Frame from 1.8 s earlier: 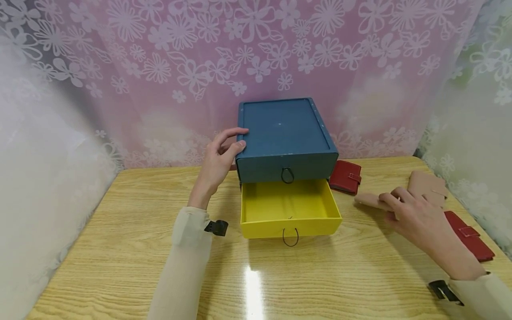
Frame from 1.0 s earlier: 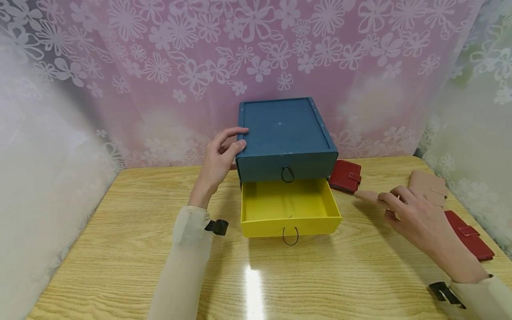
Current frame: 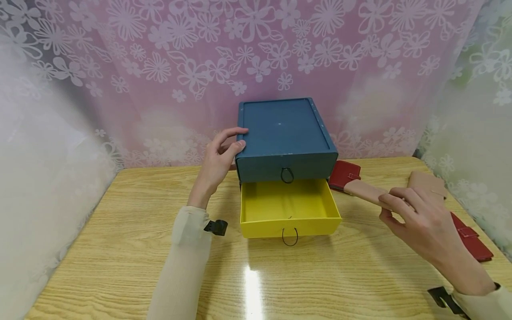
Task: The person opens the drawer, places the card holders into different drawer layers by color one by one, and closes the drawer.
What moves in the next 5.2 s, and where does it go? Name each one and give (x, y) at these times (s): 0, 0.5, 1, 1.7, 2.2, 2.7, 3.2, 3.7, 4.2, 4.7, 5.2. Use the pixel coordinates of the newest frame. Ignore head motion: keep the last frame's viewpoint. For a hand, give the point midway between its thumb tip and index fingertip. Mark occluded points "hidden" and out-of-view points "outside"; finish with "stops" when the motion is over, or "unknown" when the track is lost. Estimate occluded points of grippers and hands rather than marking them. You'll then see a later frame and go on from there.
beige card holder: (370, 194) (368, 193) (365, 195) (352, 198) (339, 199) (326, 196) (314, 195) (304, 191) (296, 192) (293, 193) (291, 196)
right hand: (388, 204) (389, 207) (386, 211) (374, 214) (363, 215) (347, 212) (334, 208) (322, 201) (311, 198) (307, 199) (305, 202)

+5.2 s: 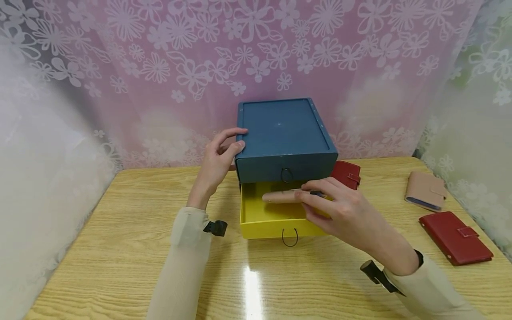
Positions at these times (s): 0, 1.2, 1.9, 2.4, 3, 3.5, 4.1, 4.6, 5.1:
right hand: (305, 202) (304, 203) (313, 202) (322, 200) (332, 201) (345, 196) (357, 193) (361, 194) (372, 191)

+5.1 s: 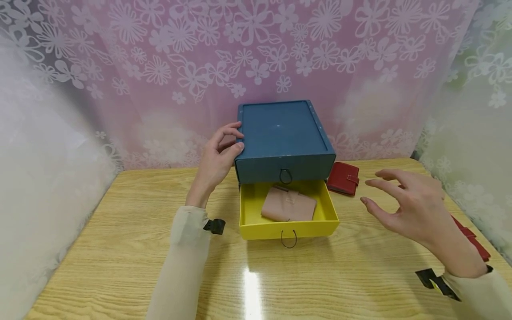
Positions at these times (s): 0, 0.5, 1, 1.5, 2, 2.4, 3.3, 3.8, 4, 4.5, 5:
beige card holder: (430, 184) (430, 184) (430, 184) (430, 184) (430, 184) (430, 184) (430, 184) (417, 184) (416, 183) (401, 187) (395, 186)
right hand: (369, 192) (380, 192) (384, 190) (388, 191) (394, 190) (402, 189) (403, 195) (399, 200) (397, 202) (391, 206) (392, 200)

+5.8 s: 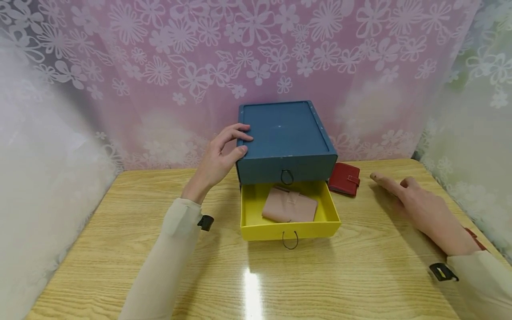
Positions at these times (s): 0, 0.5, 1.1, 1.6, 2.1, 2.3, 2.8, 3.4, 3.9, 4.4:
beige card holder: (390, 186) (385, 188) (386, 189) (385, 187) (386, 184) (386, 183) (386, 181) (380, 185) (366, 190) (357, 197)
right hand: (387, 188) (396, 194) (396, 193) (399, 195) (399, 194) (398, 193) (395, 196) (389, 200) (378, 209) (368, 216)

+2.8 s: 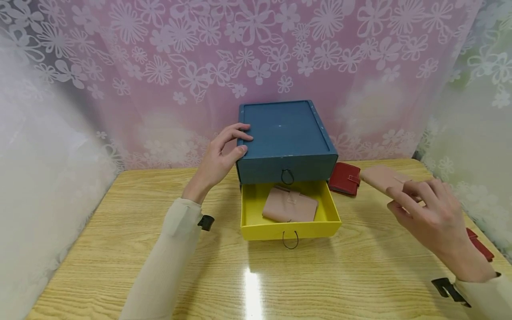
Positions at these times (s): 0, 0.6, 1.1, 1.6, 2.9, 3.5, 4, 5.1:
beige card holder: (387, 181) (381, 185) (367, 190) (357, 197) (322, 203) (304, 201) (297, 196) (289, 197)
right hand: (396, 196) (390, 200) (379, 209) (369, 216) (340, 218) (325, 212) (316, 206) (309, 211)

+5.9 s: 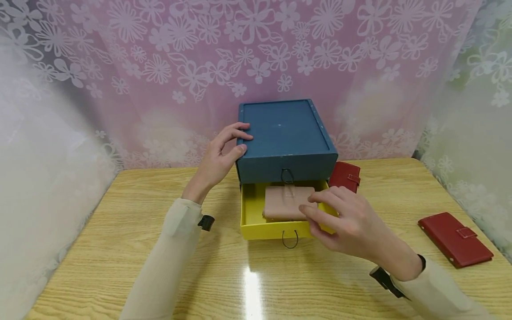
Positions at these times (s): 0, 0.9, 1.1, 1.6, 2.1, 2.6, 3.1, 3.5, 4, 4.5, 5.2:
yellow drawer: (290, 225) (290, 225) (290, 225) (290, 223) (290, 222) (289, 218) (289, 214) (289, 210) (288, 205) (287, 200) (286, 197)
right hand: (309, 215) (304, 245) (301, 246) (303, 240) (304, 239) (303, 235) (303, 232) (303, 229) (301, 224) (299, 220) (298, 218)

